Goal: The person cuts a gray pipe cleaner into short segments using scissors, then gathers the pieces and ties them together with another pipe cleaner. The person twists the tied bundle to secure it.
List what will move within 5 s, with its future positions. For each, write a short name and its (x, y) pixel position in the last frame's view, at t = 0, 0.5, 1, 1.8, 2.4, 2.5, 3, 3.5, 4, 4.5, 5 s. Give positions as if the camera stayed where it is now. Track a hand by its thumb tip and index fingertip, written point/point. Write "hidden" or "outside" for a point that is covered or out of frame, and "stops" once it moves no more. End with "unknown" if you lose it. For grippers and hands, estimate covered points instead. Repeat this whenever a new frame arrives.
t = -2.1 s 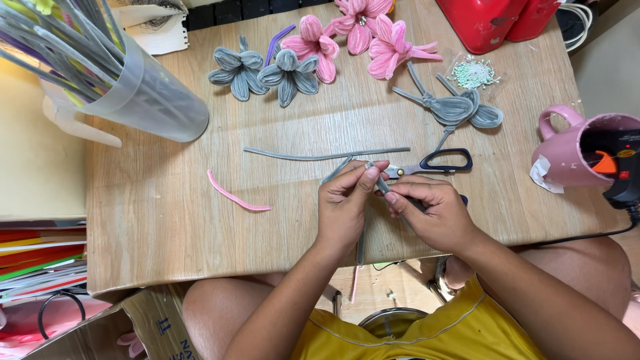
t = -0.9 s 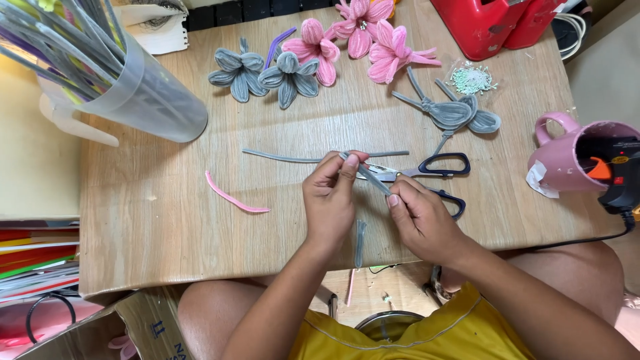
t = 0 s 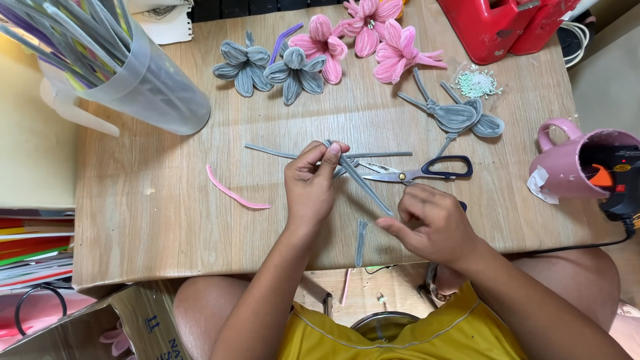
gray pipe cleaner folded into a loop: (359, 180) (370, 183) (354, 185) (404, 200) (413, 208) (416, 208) (428, 216) (428, 207) (411, 205) (378, 212) (376, 219)
long gray pipe cleaner: (295, 157) (295, 157) (295, 157) (295, 157) (295, 157) (295, 157) (295, 157) (295, 157) (295, 157) (329, 158) (417, 189)
left hand: (340, 146)/(349, 147) (347, 153)/(358, 154) (329, 148)/(339, 149) (388, 185)/(394, 188) (395, 194)/(397, 200) (398, 194)/(400, 198) (412, 205)/(415, 208) (417, 208)/(430, 215) (399, 208)/(400, 200) (305, 159)/(308, 154) (350, 185)/(357, 176)
right hand: (380, 218)/(410, 225) (393, 202)/(397, 217) (391, 213)/(395, 209) (401, 198)/(396, 198) (399, 193)/(399, 199) (402, 192)/(401, 198) (414, 201)/(418, 202) (413, 194)/(423, 202) (415, 201)/(418, 200) (399, 202)/(397, 195) (439, 168)/(422, 168)

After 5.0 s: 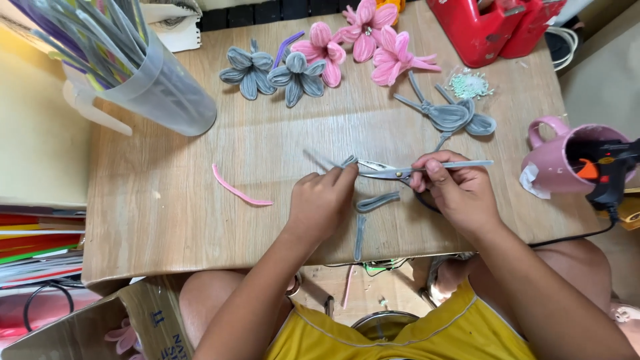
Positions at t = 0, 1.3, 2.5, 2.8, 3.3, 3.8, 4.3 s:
gray pipe cleaner folded into a loop: (377, 201) (377, 201) (377, 201) (377, 201) (377, 201) (373, 186) (389, 175)
long gray pipe cleaner: (402, 171) (388, 205) (358, 185) (349, 178) (328, 183) (335, 208) (365, 224)
left hand: (346, 180)/(353, 171) (379, 189)/(386, 181) (339, 158)/(341, 164) (327, 153)/(329, 156) (305, 141)/(308, 145) (343, 168)/(345, 168) (381, 195)/(385, 189)
right hand: (430, 161)/(415, 161) (382, 202)/(385, 227) (382, 214)/(389, 223) (378, 208)/(393, 223) (381, 197)/(382, 206) (382, 192)/(378, 186) (389, 182)/(392, 183)

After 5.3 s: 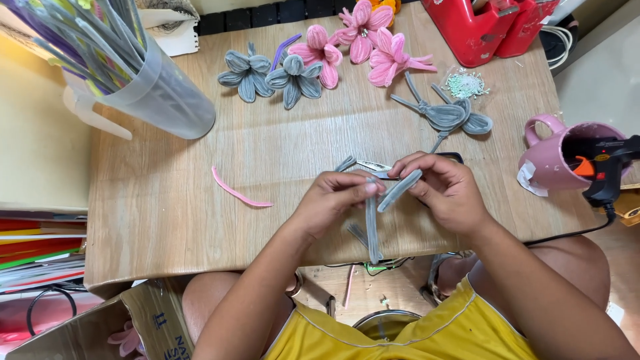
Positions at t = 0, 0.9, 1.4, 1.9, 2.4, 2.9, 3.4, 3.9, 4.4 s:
gray pipe cleaner folded into a loop: (400, 190) (393, 187) (380, 199) (357, 204) (313, 233) (344, 252) (362, 265) (384, 262) (369, 228)
long gray pipe cleaner: (372, 222) (375, 208) (353, 179) (312, 169) (292, 184) (334, 197) (357, 215) (359, 205) (329, 175)
short folded gray pipe cleaner piece: (361, 238) (361, 238) (361, 238) (361, 238) (353, 238) (374, 212) (358, 230) (374, 235) (361, 213)
left hand: (377, 188)/(381, 184) (353, 165)/(356, 163) (325, 153)/(334, 151) (271, 133)/(277, 131) (273, 136)/(281, 133) (326, 148)/(333, 147) (357, 167)/(364, 166) (341, 167)/(350, 165) (292, 143)/(300, 138)
right hand: (405, 181)/(401, 175) (401, 178)/(399, 174) (378, 216)/(366, 178) (364, 214)/(358, 200) (371, 255)/(363, 241) (381, 215)/(373, 211) (374, 229)/(360, 220) (384, 227)/(378, 219) (375, 212)/(369, 205)

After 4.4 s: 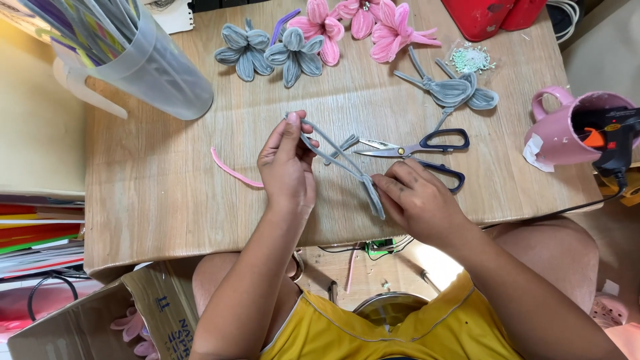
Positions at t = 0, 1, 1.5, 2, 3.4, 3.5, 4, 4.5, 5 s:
gray pipe cleaner folded into a loop: (375, 201) hidden hidden hidden (372, 185) (371, 185) (372, 186) (387, 198) (383, 198)
long gray pipe cleaner: (332, 150) (345, 146) (337, 145) (330, 160) (327, 180) (328, 183) (323, 181) (332, 187) (337, 189)
short folded gray pipe cleaner piece: (368, 183) hidden hidden hidden hidden hidden hidden hidden (385, 203)
left hand: (294, 118)/(301, 113) (307, 114)/(312, 109) (379, 166)/(378, 158) (379, 183)/(377, 178) (293, 172)/(294, 183) (291, 177)/(294, 186) (373, 220)/(354, 183) (389, 244)/(372, 187) (387, 249)/(368, 184)
right hand: (380, 187)/(373, 180) (382, 180)/(384, 177) (379, 176)/(382, 168) (387, 188)/(398, 216) (382, 182)/(384, 193) (381, 179)/(383, 190) (374, 178)/(383, 195) (395, 192)/(394, 193) (391, 203)/(395, 197)

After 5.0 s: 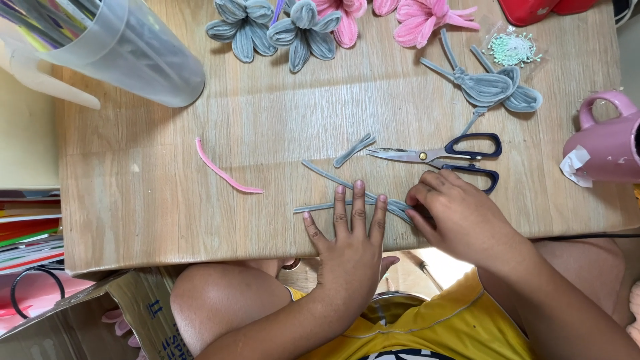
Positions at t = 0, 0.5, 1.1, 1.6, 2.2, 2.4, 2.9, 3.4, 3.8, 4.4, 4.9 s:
left hand: (398, 261)/(385, 194) (375, 258)/(404, 205) (371, 263)/(403, 209) (370, 251)/(400, 208) (376, 268)/(400, 208) (368, 263)/(400, 209) (377, 261)/(395, 203) (406, 249)/(384, 189) (400, 255)/(385, 189) (400, 253)/(384, 190) (392, 246)/(380, 190)
right hand: (408, 215)/(413, 207) (411, 211)/(417, 211) (412, 194)/(417, 196) (417, 216)/(411, 198) (419, 218)/(419, 214) (418, 205)/(425, 207) (403, 176)/(412, 172) (415, 212)/(408, 201) (412, 209)/(405, 201) (417, 217)/(403, 202) (403, 227)/(403, 212)

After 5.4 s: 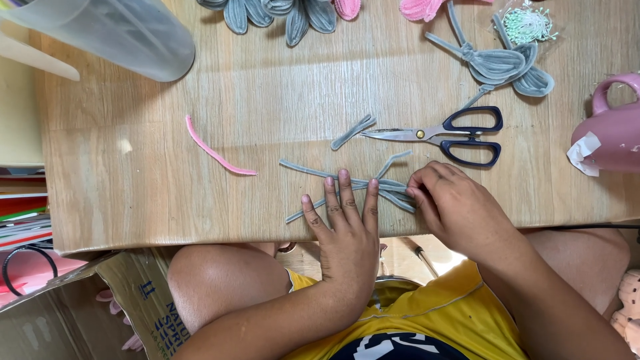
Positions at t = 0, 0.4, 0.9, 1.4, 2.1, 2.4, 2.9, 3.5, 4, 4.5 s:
left hand: (382, 240)/(375, 179) (380, 250)/(382, 182) (368, 248)/(383, 191) (390, 265)/(384, 189) (387, 258)/(381, 189) (378, 247)/(369, 186) (378, 254)/(390, 193) (383, 250)/(391, 191) (391, 250)/(383, 184) (390, 246)/(376, 179)
right hand: (411, 192)/(414, 192) (412, 183)/(415, 178) (413, 184)/(417, 179) (413, 198)/(415, 191) (400, 212)/(403, 208) (424, 203)/(418, 198) (409, 205)/(410, 199) (405, 213)/(400, 200) (399, 203)/(381, 172) (383, 218)/(388, 180)

